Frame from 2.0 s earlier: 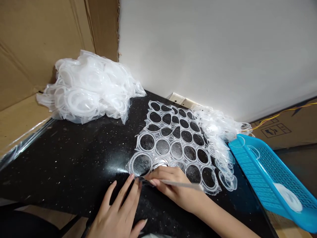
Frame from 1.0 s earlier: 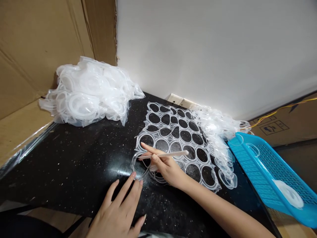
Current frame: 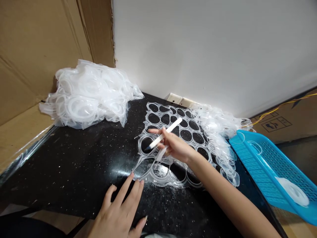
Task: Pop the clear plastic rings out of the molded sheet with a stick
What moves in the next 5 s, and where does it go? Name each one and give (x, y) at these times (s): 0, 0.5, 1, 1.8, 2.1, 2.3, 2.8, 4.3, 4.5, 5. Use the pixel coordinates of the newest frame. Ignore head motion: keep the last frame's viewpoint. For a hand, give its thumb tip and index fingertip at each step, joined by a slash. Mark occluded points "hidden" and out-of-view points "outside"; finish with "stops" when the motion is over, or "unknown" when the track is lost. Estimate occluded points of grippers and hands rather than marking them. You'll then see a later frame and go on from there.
white stick tool: (164, 134) (201, 117) (234, 141) (236, 159) (238, 156) (239, 151) (221, 151) (175, 152) (175, 149) (172, 172)
bunch of clear plastic rings: (161, 155) (191, 132) (218, 159) (223, 183) (227, 178) (221, 168) (205, 162) (172, 146) (171, 143) (170, 150)
left hand: (145, 208)/(146, 184) (144, 208)/(147, 185) (148, 183)/(152, 172) (204, 157)/(202, 155) (197, 148)/(193, 149) (202, 152)/(199, 156) (208, 156)/(201, 159) (153, 174)/(154, 161) (152, 173)/(155, 162) (152, 173)/(153, 166)
right hand: (163, 128)/(149, 131) (199, 108)/(191, 113) (221, 135)/(204, 130) (231, 150)/(211, 146) (234, 145)/(212, 145) (233, 140)/(216, 141) (216, 140)/(205, 136) (163, 153)/(153, 151) (163, 150)/(154, 150) (158, 164)/(150, 157)

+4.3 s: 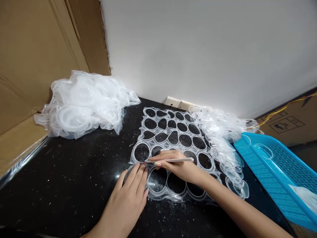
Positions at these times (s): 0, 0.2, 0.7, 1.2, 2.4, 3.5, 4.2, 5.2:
white stick tool: (169, 161) (169, 158) (167, 184) (154, 167) (190, 118) (263, 154) (251, 144) outside
clear molded ring sheet: (172, 148) (172, 148) (172, 148) (172, 148) (173, 150) (206, 170) (206, 170) (175, 150)
bunch of clear plastic rings: (166, 154) (166, 151) (165, 159) hidden (181, 137) (242, 183) (225, 171) (297, 146)
left hand: (146, 186)/(149, 171) (145, 186)/(150, 171) (145, 186)/(148, 176) (145, 186)/(151, 173) (146, 188)/(150, 172) (192, 146)/(186, 154) (188, 148)/(194, 147) (166, 134)/(165, 135)
right hand: (156, 162)/(147, 160) (156, 159)/(148, 159) (151, 175)/(144, 167) (147, 161)/(134, 154) (186, 109)/(175, 118) (267, 131)/(239, 153) (256, 122)/(221, 132) outside

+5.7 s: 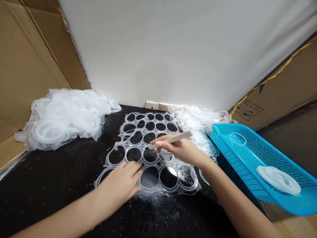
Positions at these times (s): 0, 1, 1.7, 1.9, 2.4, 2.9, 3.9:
white stick tool: (171, 140) (148, 183) (146, 155) (152, 158) (169, 153) (170, 175) (177, 146)
bunch of clear plastic rings: (166, 154) (150, 158) hidden hidden hidden (166, 157) (165, 144)
single clear plastic ring: hidden hidden hidden hidden (150, 154) (150, 154) (155, 149)
left hand: (141, 184)/(142, 171) (149, 198)/(141, 179) (146, 200)/(145, 176) (147, 200)/(145, 176) (163, 196)/(157, 176) (164, 198)/(157, 179) (164, 201)/(161, 175)
right hand: (158, 142)/(151, 145) (140, 171)/(133, 167) (135, 156)/(127, 155) (140, 159)/(130, 158) (158, 157)/(152, 159) (155, 167)/(150, 164) (166, 138)/(158, 132)

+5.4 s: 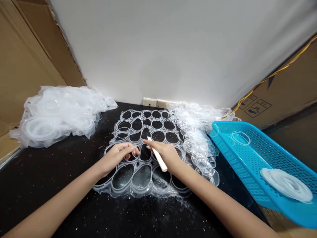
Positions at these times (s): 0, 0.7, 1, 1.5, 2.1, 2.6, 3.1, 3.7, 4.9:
white stick tool: (157, 154) (152, 161) (152, 160) (153, 159) (179, 138) (183, 131) (185, 154) (178, 181) (169, 170)
bunch of clear plastic rings: hidden hidden hidden hidden (159, 146) (159, 150) (176, 154) (173, 156) (176, 152)
single clear plastic ring: (144, 151) (136, 147) (129, 141) (116, 132) (134, 146) hidden hidden hidden hidden
left hand: (137, 147)/(138, 154) (130, 140)/(136, 143) (125, 145)/(131, 152) (109, 132)/(113, 143) (121, 139)/(141, 137) (132, 154)/(148, 150) (169, 196)/(167, 172) (169, 199)/(166, 174) (168, 199)/(168, 179)
right hand: (149, 148)/(143, 142) (146, 153)/(142, 147) (147, 153)/(143, 146) (146, 153)/(143, 147) (168, 129)/(160, 119) (177, 124)/(164, 115) (170, 155)/(164, 160) (163, 169)/(158, 164) (159, 161)/(157, 158)

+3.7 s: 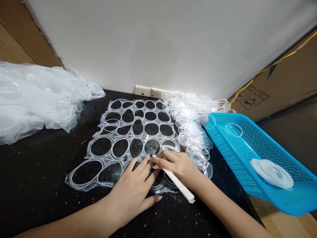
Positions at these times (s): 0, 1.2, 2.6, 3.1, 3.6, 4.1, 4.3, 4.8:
white stick tool: (172, 177) (163, 165) (199, 146) (247, 137) (202, 158) (194, 166) (191, 167) (197, 154)
bunch of clear plastic rings: (167, 151) (170, 146) (173, 148) (210, 134) (175, 178) (173, 181) (173, 179) (173, 171)
single clear plastic ring: (152, 147) (155, 147) (158, 145) (160, 154) (162, 165) (156, 167) (158, 171) (157, 159)
left hand: (162, 196)/(159, 169) (161, 197)/(161, 174) (158, 203)/(159, 171) (158, 193)/(156, 170) (152, 171)/(156, 154) (152, 171)/(153, 158) (155, 173)/(153, 175) (144, 156)/(147, 161)
right hand: (157, 165)/(151, 159) (152, 156)/(150, 153) (179, 133)/(180, 140) (218, 119)/(218, 124) (171, 158)/(175, 167) (164, 164)/(168, 175) (163, 164)/(167, 175) (171, 148)/(165, 148)

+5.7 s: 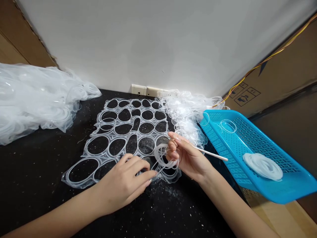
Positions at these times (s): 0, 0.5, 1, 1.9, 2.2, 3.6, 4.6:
white stick tool: (199, 149) (218, 146) (190, 141) (176, 167) (182, 157) (217, 129) (190, 146)
bunch of clear plastic rings: (165, 155) (178, 146) (185, 144) (171, 144) hidden (191, 142) (170, 163)
left hand: (147, 178)/(157, 175) (146, 176)/(159, 166) (159, 182)/(162, 164) (158, 186)/(161, 167) (156, 192)/(161, 170) (153, 179)/(161, 169) (155, 175)/(161, 176)
right hand: (174, 139)/(168, 134) (189, 127)/(183, 125) (170, 138)/(166, 148) (157, 152)/(161, 153) (163, 143)/(161, 141) (221, 110)/(191, 116) (182, 130)/(160, 138)

